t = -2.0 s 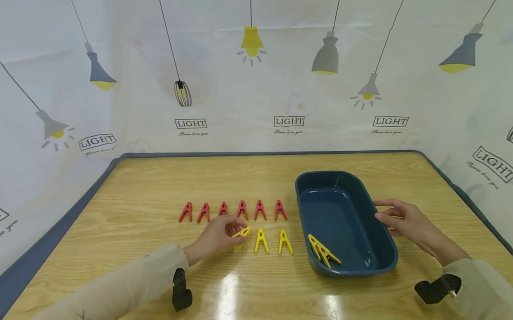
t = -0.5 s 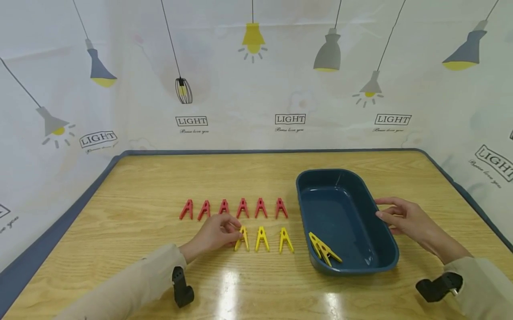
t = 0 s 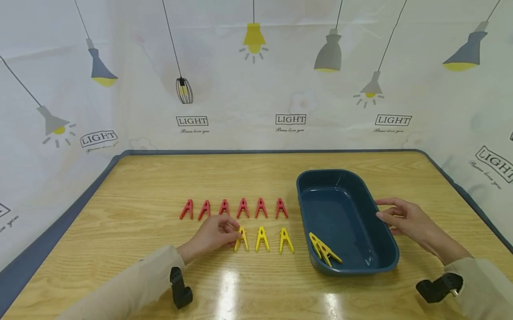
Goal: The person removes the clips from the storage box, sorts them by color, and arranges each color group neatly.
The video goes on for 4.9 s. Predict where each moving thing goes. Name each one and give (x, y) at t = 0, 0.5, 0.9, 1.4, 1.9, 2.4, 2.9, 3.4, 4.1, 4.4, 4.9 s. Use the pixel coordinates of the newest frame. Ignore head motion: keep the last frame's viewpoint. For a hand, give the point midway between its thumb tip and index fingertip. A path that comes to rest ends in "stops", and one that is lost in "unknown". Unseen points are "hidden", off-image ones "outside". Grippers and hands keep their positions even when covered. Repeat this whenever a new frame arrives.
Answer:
yellow clothespin: (325, 249) (325, 249) (325, 249) (325, 249) (325, 249) (325, 249) (333, 255) (339, 255) (346, 244) (346, 235) (336, 225)
left hand: (242, 229) (264, 218) (303, 225) (328, 232) (342, 240) (339, 248) (331, 252) (337, 248) (346, 238) (345, 229) (334, 219)

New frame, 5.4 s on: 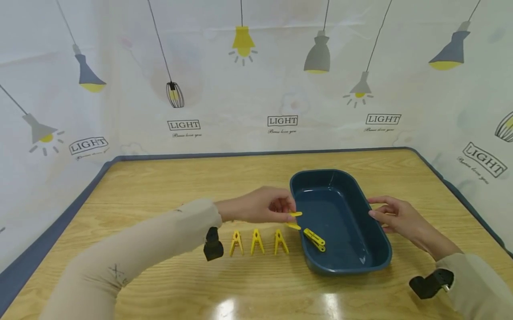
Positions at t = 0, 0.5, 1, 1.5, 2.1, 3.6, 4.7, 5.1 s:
yellow clothespin: (292, 220) (253, 221) (226, 230) (210, 242) stops
left hand: (292, 215) (257, 215) (231, 223) (217, 234) (218, 234) (213, 231) stops

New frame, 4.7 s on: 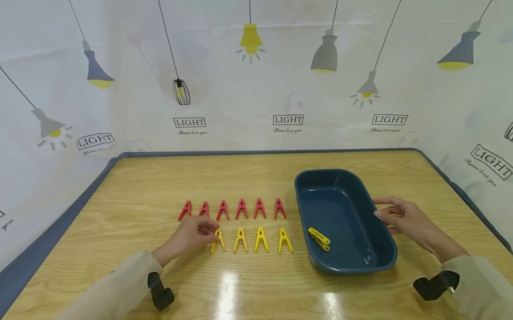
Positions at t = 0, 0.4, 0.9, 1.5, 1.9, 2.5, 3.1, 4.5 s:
yellow clothespin: (319, 237) (319, 237) (319, 237) (319, 237) (319, 237) (319, 237) (323, 238) (332, 233)
left hand: (221, 230) (220, 226) (240, 218) (297, 221) (322, 226) (330, 237) (329, 237) (338, 231)

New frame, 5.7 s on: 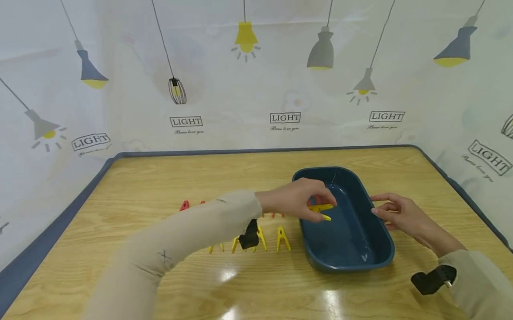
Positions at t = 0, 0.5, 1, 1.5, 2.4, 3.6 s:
yellow clothespin: (321, 211) (265, 215) (208, 222) (189, 239) (192, 240) (195, 240)
left hand: (327, 211) (275, 214) (222, 220) (203, 235) (193, 229) (201, 229)

